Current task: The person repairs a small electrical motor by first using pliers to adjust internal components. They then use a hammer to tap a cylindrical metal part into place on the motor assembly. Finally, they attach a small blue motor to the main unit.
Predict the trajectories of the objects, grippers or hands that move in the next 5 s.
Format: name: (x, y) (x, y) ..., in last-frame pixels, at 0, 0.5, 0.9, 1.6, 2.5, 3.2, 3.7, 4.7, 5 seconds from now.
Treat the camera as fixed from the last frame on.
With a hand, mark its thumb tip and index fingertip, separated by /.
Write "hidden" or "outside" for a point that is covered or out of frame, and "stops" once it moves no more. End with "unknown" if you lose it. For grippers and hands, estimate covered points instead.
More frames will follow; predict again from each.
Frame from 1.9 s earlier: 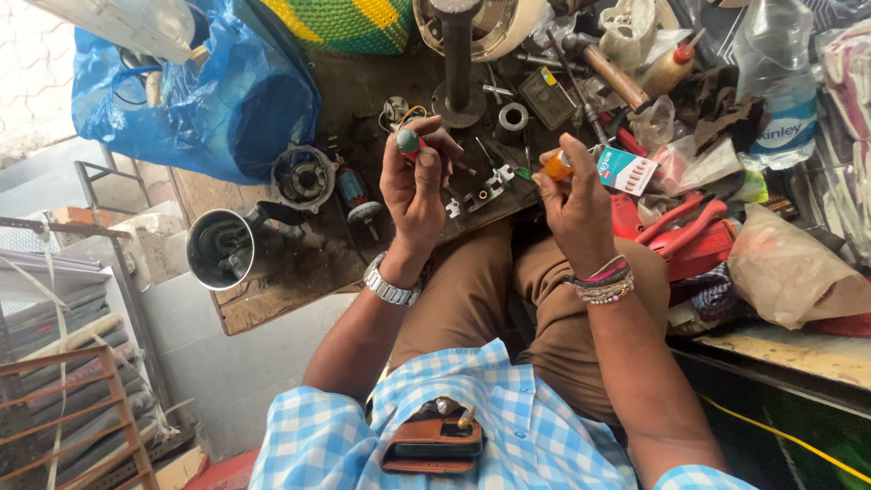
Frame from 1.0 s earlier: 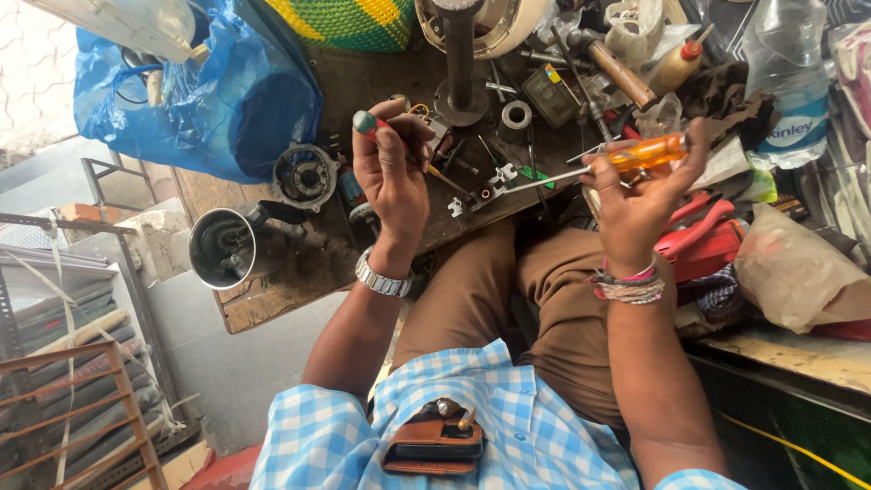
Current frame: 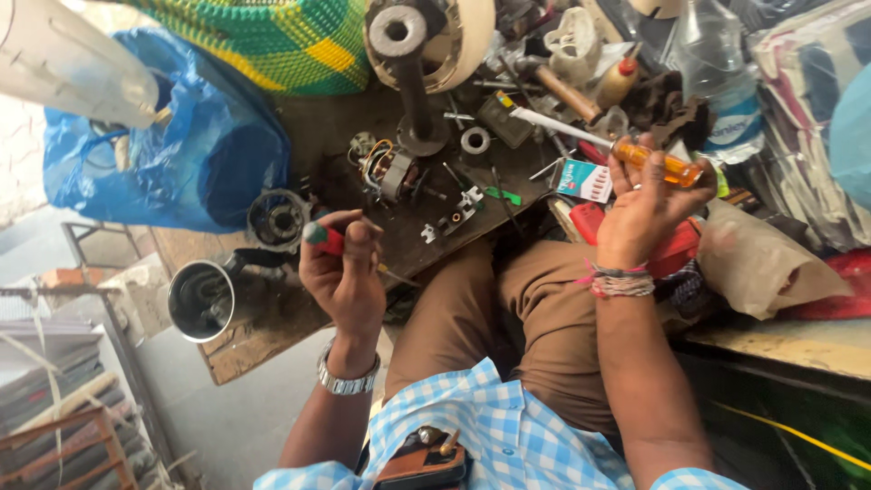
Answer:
orange-handled screwdriver: (615, 147) (577, 120) (551, 134) (550, 133) (554, 148) stops
red and green screwdriver: (347, 250) (339, 248) (217, 258) (341, 226) (383, 203) (530, 198) (521, 197) (487, 191) (483, 195)
left hand: (356, 228)/(351, 215) (349, 230)/(346, 215) (226, 225)/(226, 218) (362, 222)/(354, 216) (406, 195)/(413, 173) (454, 247)/(441, 217) (463, 243)/(454, 215) (462, 240)/(459, 227) (457, 237)/(461, 222)
right hand: (657, 161)/(698, 159) (587, 126)/(614, 117) (574, 155)/(578, 131) (567, 152)/(566, 147) (485, 227)/(485, 181) (516, 201)/(582, 148) (510, 200)/(553, 164) (477, 192)/(489, 161) (476, 195)/(487, 170)

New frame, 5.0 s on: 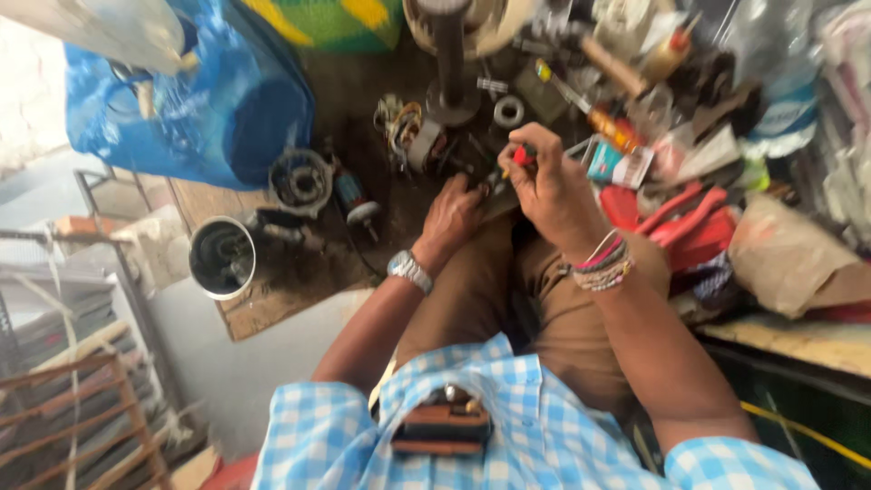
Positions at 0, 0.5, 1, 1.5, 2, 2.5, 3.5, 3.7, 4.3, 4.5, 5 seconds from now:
red and green screwdriver: (516, 162) (522, 149) (529, 160) (527, 164) (515, 170) (507, 180) (505, 176) (505, 173) (503, 173) (501, 169) (515, 165)
red-handled pliers: (691, 207) (691, 207) (691, 207) (691, 207) (691, 207) (708, 206) (733, 209) (719, 201) (587, 154) (553, 165) (537, 113)
left hand: (479, 207)/(483, 192) (473, 207)/(476, 190) (481, 208)/(474, 183) (483, 207)/(481, 176) (483, 192)/(483, 188) (482, 196)/(483, 188) (482, 197)/(482, 189) (481, 197)/(481, 190) (482, 197)/(481, 191) (480, 197)/(480, 188) (484, 190)/(480, 187)
right hand: (508, 162)/(524, 134) (512, 145)/(530, 113) (521, 157)/(544, 119) (517, 161)/(544, 126) (502, 180)/(531, 138) (625, 215)/(672, 183) (704, 237)/(762, 189) (689, 230)/(747, 148) (602, 200)/(617, 117) (593, 202)/(588, 125) (512, 169)/(536, 108)

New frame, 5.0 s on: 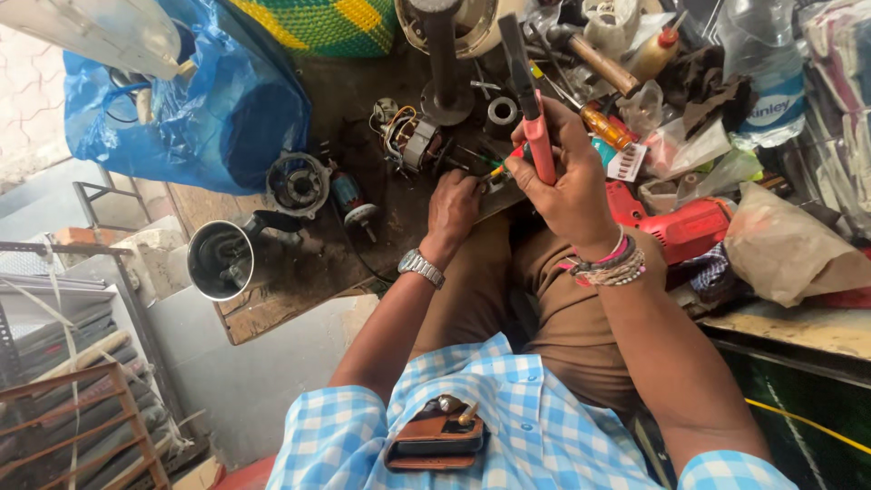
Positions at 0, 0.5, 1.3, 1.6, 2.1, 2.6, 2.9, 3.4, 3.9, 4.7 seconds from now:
red and green screwdriver: (510, 161) (542, 151) (513, 165) (500, 164) (511, 158) (517, 147) (518, 149) (539, 145) (533, 159) (530, 161)
red-handled pliers: (531, 106) (577, 106) (520, 101) (493, 102) (513, 98) (573, 127) (541, 101) (576, 104) (560, 118) (557, 118)
left hand: (481, 187)/(477, 184) (485, 197)/(480, 181) (492, 195)/(486, 180) (488, 192)/(483, 186) (492, 188)/(489, 181) (491, 188)/(488, 180) (494, 186)/(489, 177) (476, 203)/(467, 166) (478, 201)/(474, 167) (476, 197)/(474, 174)
right hand: (508, 162)/(530, 102) (548, 148)/(576, 87) (514, 153)/(530, 88) (495, 147)/(503, 82) (513, 145)/(532, 79) (618, 160)/(603, 104) (530, 147)/(555, 79) (553, 148)/(585, 97) (543, 161)/(568, 106) (539, 161)/(567, 106)

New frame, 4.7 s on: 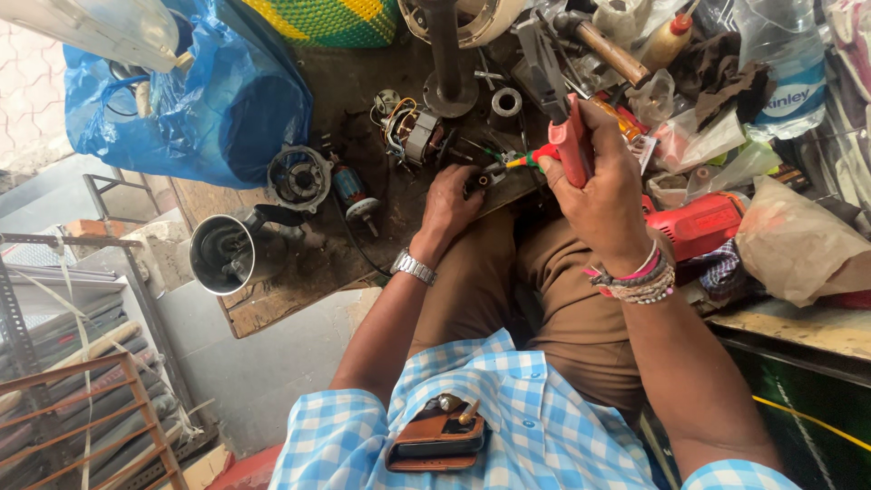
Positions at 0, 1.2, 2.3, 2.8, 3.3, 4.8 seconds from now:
red and green screwdriver: (532, 158) (530, 160) (501, 146) (486, 127) (488, 157) (531, 162)
red-handled pliers: (561, 113) (555, 115) (500, 100) (664, 69) (471, 106) (537, 117)
left hand: (479, 192)/(477, 169) (494, 186)/(484, 168) (489, 178)/(485, 175) (488, 175)/(478, 183) (487, 178)/(483, 174) (497, 195)/(495, 174)
right hand: (542, 157)/(571, 100) (536, 159)/(565, 107) (508, 148)/(524, 82) (590, 77)/(594, 23) (484, 142)/(487, 88) (537, 160)/(553, 97)

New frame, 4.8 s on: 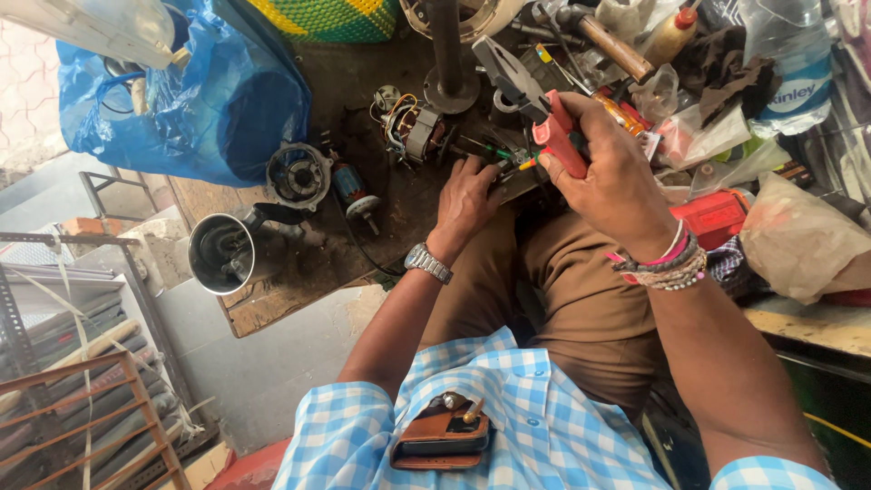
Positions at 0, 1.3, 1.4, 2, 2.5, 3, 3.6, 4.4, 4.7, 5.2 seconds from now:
red and green screwdriver: (536, 161) (517, 155) (514, 153) (579, 137) (580, 147) (563, 166) (547, 168) (534, 169) stops
red-handled pliers: (542, 114) (538, 114) (534, 109) (633, 92) (625, 107) (596, 127) (569, 128) (544, 127) (531, 127) (517, 140)
left hand: (500, 194)/(498, 172) (501, 181)/(494, 178) (501, 179)/(494, 175) (489, 191)/(473, 145) (510, 209)/(478, 156) (507, 215)/(493, 194) (508, 217)/(492, 197) (505, 215)/(493, 194) (514, 205)/(496, 171) (502, 186)/(504, 174)
right hand: (542, 158)/(558, 94) (529, 155)/(553, 100) (522, 149)/(548, 91) (592, 135)/(634, 86) (592, 144)/(633, 99) (570, 165)/(604, 116) (550, 166)/(581, 118) (534, 165)/(561, 114) (528, 158)/(557, 106) (522, 175)/(541, 118)

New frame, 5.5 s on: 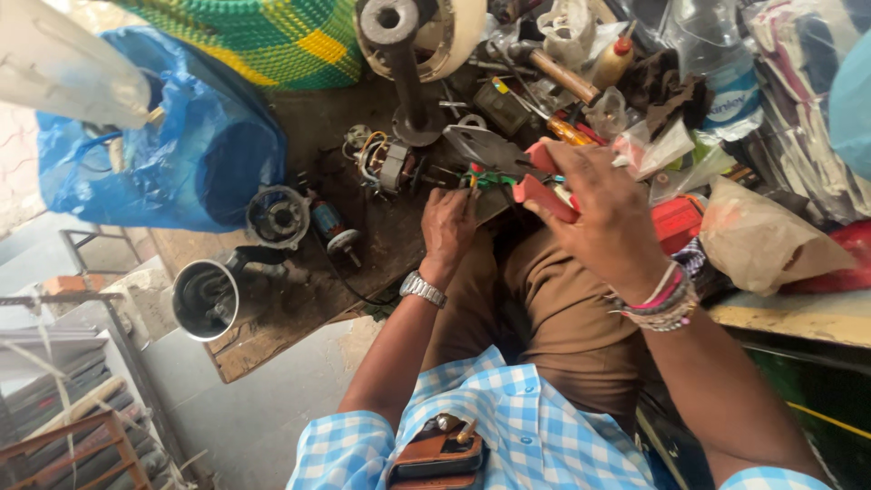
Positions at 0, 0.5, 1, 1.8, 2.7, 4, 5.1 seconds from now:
red and green screwdriver: (487, 178) (479, 171) (475, 181) (503, 174) (502, 181) (471, 152) (517, 198)
red-handled pliers: (524, 170) (685, 189) (467, 142) (521, 137) (519, 148) (537, 124) (660, 207)
left hand: (474, 195)/(471, 192) (475, 195)/(469, 193) (472, 199)/(469, 193) (473, 209)/(460, 185) (477, 213)/(468, 198) (476, 191)/(466, 197) (478, 205)/(475, 190)
right hand: (531, 199)/(548, 138) (577, 191)/(602, 135) (472, 176)/(478, 124) (512, 175)/(533, 120) (508, 182)/(528, 132) (533, 134)/(546, 90) (534, 233)/(552, 169)

